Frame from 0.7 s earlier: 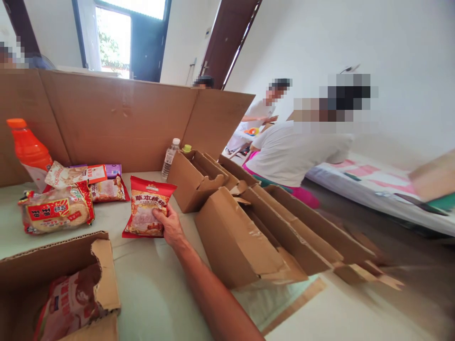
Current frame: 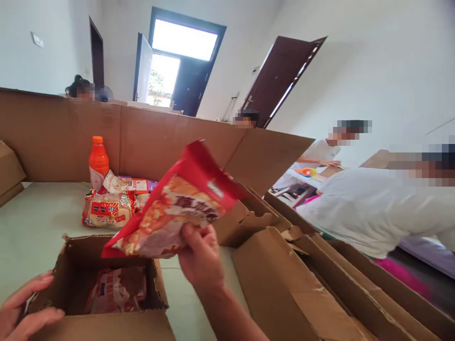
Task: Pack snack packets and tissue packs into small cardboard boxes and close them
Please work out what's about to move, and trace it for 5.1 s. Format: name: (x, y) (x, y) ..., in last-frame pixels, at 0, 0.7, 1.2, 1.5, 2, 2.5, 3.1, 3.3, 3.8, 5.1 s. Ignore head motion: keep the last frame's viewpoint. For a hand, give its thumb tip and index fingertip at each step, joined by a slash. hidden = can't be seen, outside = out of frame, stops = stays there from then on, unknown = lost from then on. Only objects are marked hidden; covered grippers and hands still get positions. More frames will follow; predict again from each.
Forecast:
small taped cardboard box: hidden (87, 304) (96, 286) (97, 283) (98, 286) (112, 277) (112, 275) (108, 285) outside (45, 177)
red snack packet: (178, 208) (108, 274) (105, 283) (103, 281) (109, 274) (109, 274) hidden hidden hidden hidden
right hand: (179, 223)/(176, 205) (129, 262)/(132, 265) (129, 275)/(127, 278) (120, 272)/(118, 273) (144, 257)/(133, 250) (157, 276)/(147, 249) (151, 296)/(140, 260) (151, 290)/(138, 261) (92, 270)/(88, 255) (123, 242)/(118, 235)

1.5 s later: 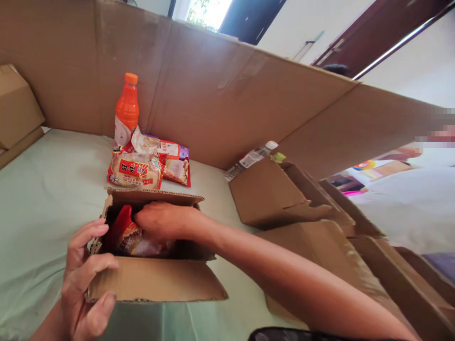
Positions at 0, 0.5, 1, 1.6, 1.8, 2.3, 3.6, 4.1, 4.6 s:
small taped cardboard box: (153, 254) (155, 254) (155, 240) (150, 235) (147, 241) (18, 216) (59, 125) stops
red snack packet: (135, 237) (151, 238) (151, 238) hidden hidden hidden hidden hidden hidden
cardboard box with torn flaps: (320, 270) (320, 270) (320, 270) (320, 270) (320, 270) (320, 270) (320, 270) (348, 280) (251, 260)
left hand: (107, 285)/(120, 267) (109, 285)/(108, 248) (112, 244)/(108, 217) (116, 239)/(128, 214) (117, 284)/(121, 234) (4, 235)/outside unknown
right hand: (151, 232)/(148, 231) (197, 229)/(179, 218) (217, 252)/(197, 220) (190, 261)/(178, 226) (188, 255)/(175, 226) (120, 224)/(114, 209) (149, 202)/(144, 195) (280, 212)/(295, 194) (288, 266)/(274, 253)

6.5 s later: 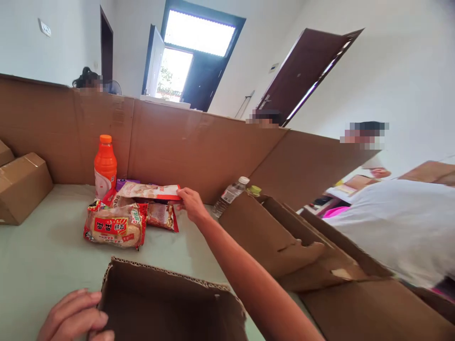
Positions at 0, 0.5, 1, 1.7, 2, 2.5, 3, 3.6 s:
white and red Three Squirrels snack pouch: (149, 191) outside hidden hidden hidden hidden hidden outside
right hand: (174, 189)/(173, 195) outside unknown

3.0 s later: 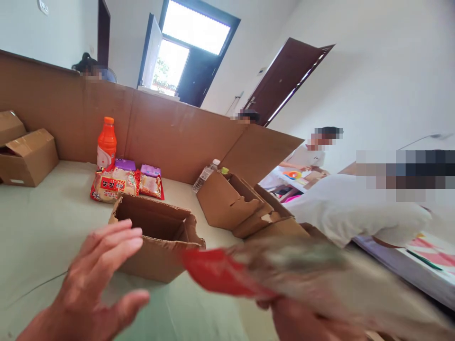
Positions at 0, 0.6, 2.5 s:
cardboard box with torn flaps: (155, 239) (160, 242) (139, 251)
white and red Three Squirrels snack pouch: (306, 279) (144, 245) hidden
left hand: (139, 284)/(139, 242) (117, 247)/(128, 248) (107, 298)/(114, 247)
right hand: (260, 287)/(250, 283) (156, 245)/(156, 246) (172, 239)/(159, 227)

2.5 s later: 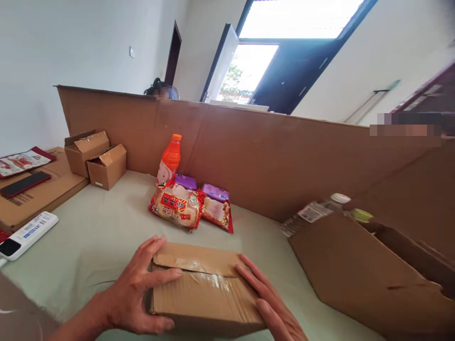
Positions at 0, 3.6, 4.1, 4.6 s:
brown cardboard box: (363, 279) hidden (212, 279) (203, 274)
rice cracker packet: (176, 205) (177, 201) (360, 134) (197, 250)
right hand: (259, 297)/(236, 269) (183, 199)/(182, 188) (328, 187)/(319, 192) (226, 265)/(218, 277)

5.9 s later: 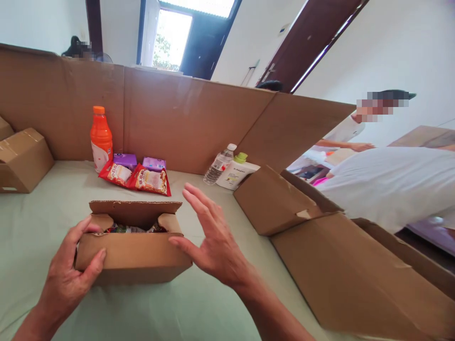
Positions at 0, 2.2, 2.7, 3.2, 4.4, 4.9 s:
small cardboard box with notched flaps: (277, 201) (277, 201) (275, 192) (209, 204) (149, 257) (152, 255)
right hand: (169, 242)/(171, 204) (129, 242)/(127, 233) (282, 179)/(293, 163) (233, 209)/(228, 201) (204, 245)/(190, 241) (156, 182)/(153, 176)

